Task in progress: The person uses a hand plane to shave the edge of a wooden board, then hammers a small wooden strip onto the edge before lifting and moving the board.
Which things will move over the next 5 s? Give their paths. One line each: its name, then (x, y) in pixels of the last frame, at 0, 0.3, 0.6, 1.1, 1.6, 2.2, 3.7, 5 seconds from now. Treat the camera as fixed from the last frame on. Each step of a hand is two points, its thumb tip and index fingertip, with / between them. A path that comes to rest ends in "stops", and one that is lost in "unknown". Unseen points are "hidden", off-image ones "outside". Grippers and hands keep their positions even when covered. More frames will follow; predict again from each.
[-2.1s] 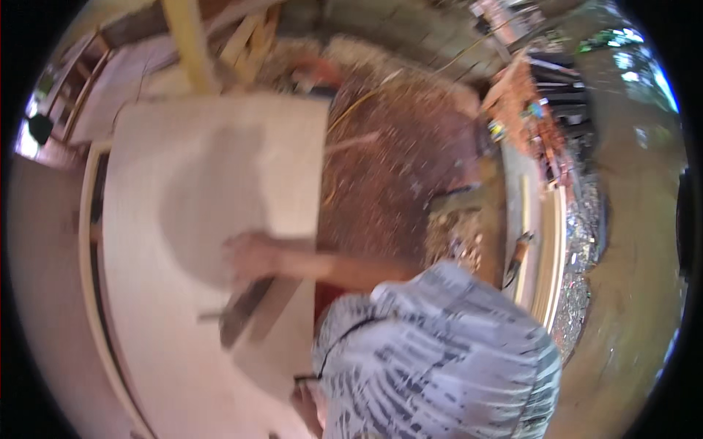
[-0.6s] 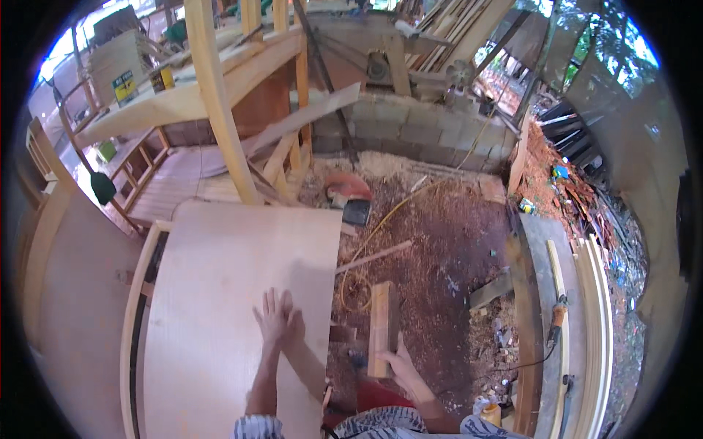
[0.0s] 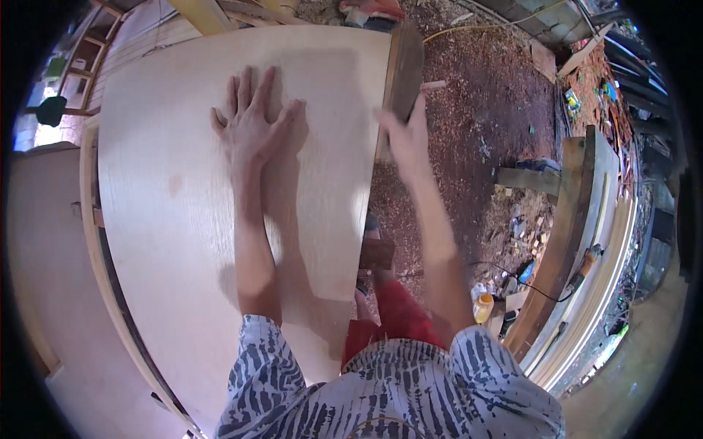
wooden hand plane: (402, 86) (402, 97) (413, 45) (418, 30) (410, 52) (420, 32) (408, 148) (419, 120)
left hand: (295, 103)/(267, 69) (296, 107)/(268, 72) (301, 106)/(274, 69) (307, 108)/(278, 71) (301, 113)/(271, 75) (309, 111)/(282, 73) (306, 117)/(274, 77) (313, 110)/(285, 74)
right hand: (377, 112)/(405, 86) (380, 130)/(409, 103) (388, 81)/(416, 61) (393, 61)/(417, 46) (386, 76)/(413, 59) (401, 69)/(433, 53) (382, 168)/(412, 143) (392, 154)/(425, 125)

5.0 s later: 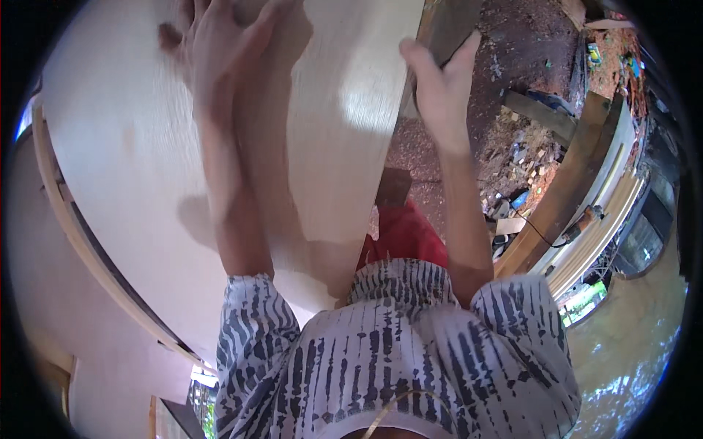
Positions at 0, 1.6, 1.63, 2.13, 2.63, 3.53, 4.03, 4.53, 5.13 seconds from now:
wooden hand plane: (448, 27) (457, 289) (455, 292) (444, 304) (434, 282) (431, 81) (432, 134) (420, 200) (393, 254)
left hand: (294, 4)/outside (418, 274)/(446, 259) (418, 275)/(445, 261) (410, 271)/(421, 291) (405, 275)/(409, 259) (269, 211)/(225, 182) (277, 223)/(231, 194) (280, 216)/(231, 184) (287, 217)/(235, 183)
right hand: (406, 64)/(452, 35) (445, 322)/(446, 279) (443, 324)/(445, 280) (433, 345)/(425, 303) (423, 316)/(440, 273) (385, 122)/(434, 79) (386, 186)/(436, 141) (381, 226)/(429, 192) (364, 272)/(410, 235)

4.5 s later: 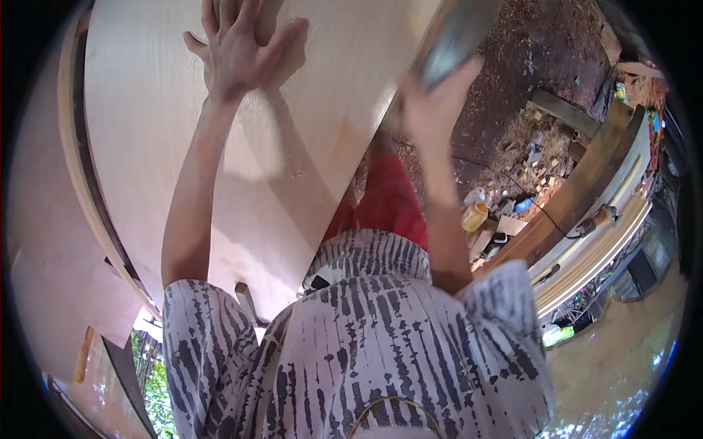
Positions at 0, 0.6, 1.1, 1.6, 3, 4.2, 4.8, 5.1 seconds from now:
wooden hand plane: (448, 49) (411, 108) (411, 110) (415, 102) outside (456, 20) outside (394, 141)
right hand: (401, 73)/(457, 46) (371, 124)/(432, 94) (372, 135)/(433, 99) (390, 132)/(422, 98) (435, 4)/outside (410, 52)/(449, 27) outside (370, 151)/(397, 120)

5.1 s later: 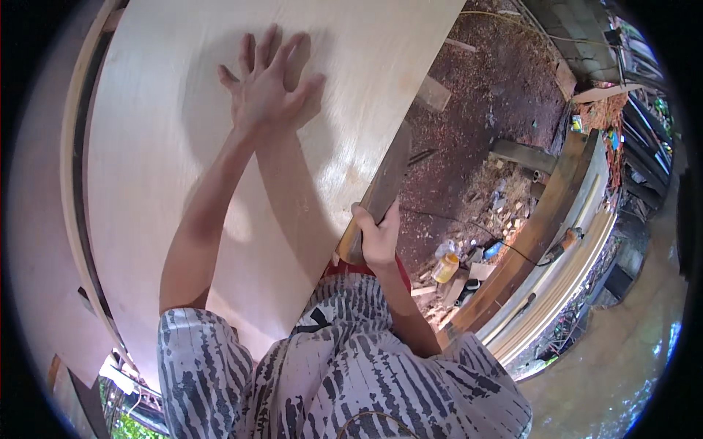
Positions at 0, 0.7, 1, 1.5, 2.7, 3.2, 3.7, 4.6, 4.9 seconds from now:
wooden hand plane: (381, 187) (412, 128) (394, 173) (380, 201) (373, 207) (389, 179) (395, 145) (404, 277) (398, 277)
right hand: (361, 196)/(382, 169) (380, 149)/(415, 126) (362, 192)/(397, 160) (347, 211)/(391, 172) (346, 221)/(383, 187) (355, 195)/(395, 165) (358, 171)/(399, 141) (412, 311)/(383, 288) (403, 311)/(377, 287)

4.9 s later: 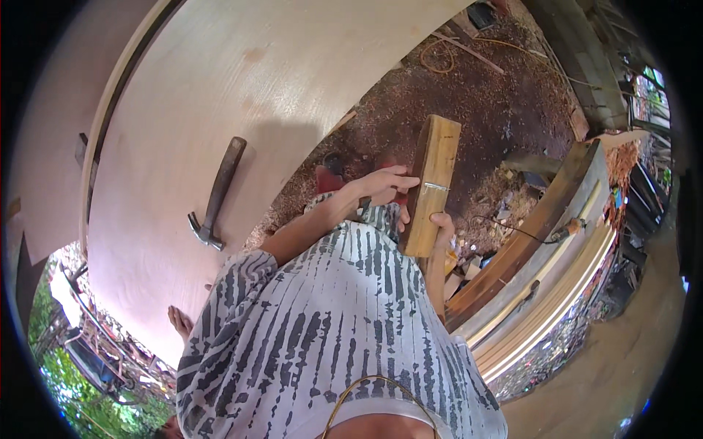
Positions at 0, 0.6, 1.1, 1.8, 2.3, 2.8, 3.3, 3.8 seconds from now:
wooden hand plane: (433, 187) (441, 169) (411, 140) (399, 147) (396, 147) (359, 150) (345, 149) (354, 153)
left hand: (415, 178)/(418, 180) (422, 175)/(427, 171) (395, 157)/(398, 148) (388, 157)/(393, 155) (378, 165)/(384, 148) (334, 138)/(374, 127) (337, 146)/(352, 127) (359, 145)/(341, 121)
right hand: (437, 216)/(410, 191) (450, 196)/(420, 178) (425, 157)/(397, 154) (420, 176)/(385, 160) (417, 172)/(386, 162) (378, 196)/(384, 157) (363, 179)/(361, 162) (362, 170)/(369, 141)

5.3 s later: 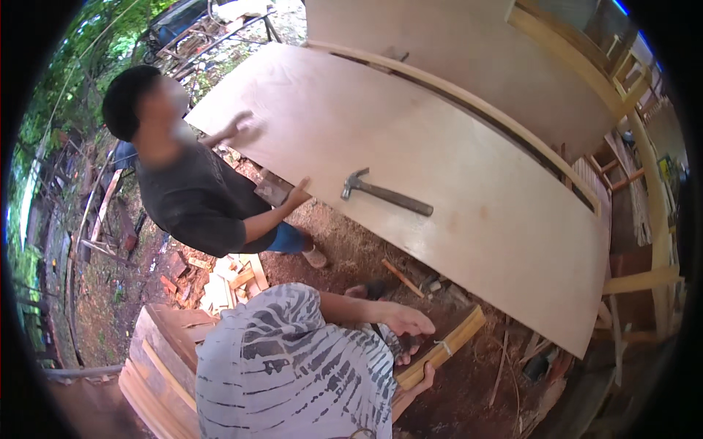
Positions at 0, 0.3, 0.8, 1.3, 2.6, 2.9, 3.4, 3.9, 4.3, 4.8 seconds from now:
wooden hand plane: (442, 349) (436, 343) (438, 349) (485, 344) (509, 372) (497, 360) (507, 364) (493, 359) (491, 359) (467, 347)
left hand: (428, 332)/(429, 341) (426, 323)/(428, 322) (442, 333)/(444, 329) (498, 292)/(518, 281) (484, 325)/(508, 316) (488, 318)/(513, 311) (486, 318)/(511, 309) (489, 319)/(514, 309) (491, 323)/(515, 312) unknown
right hand: (431, 367)/(424, 345) (421, 364)/(420, 341) (416, 356)/(440, 351) (478, 328)/(476, 351) (489, 355)/(491, 373) (488, 344)/(489, 368) (494, 344)/(493, 365) (484, 337)/(485, 362) (479, 336)/(484, 360) (459, 327)/(462, 356)

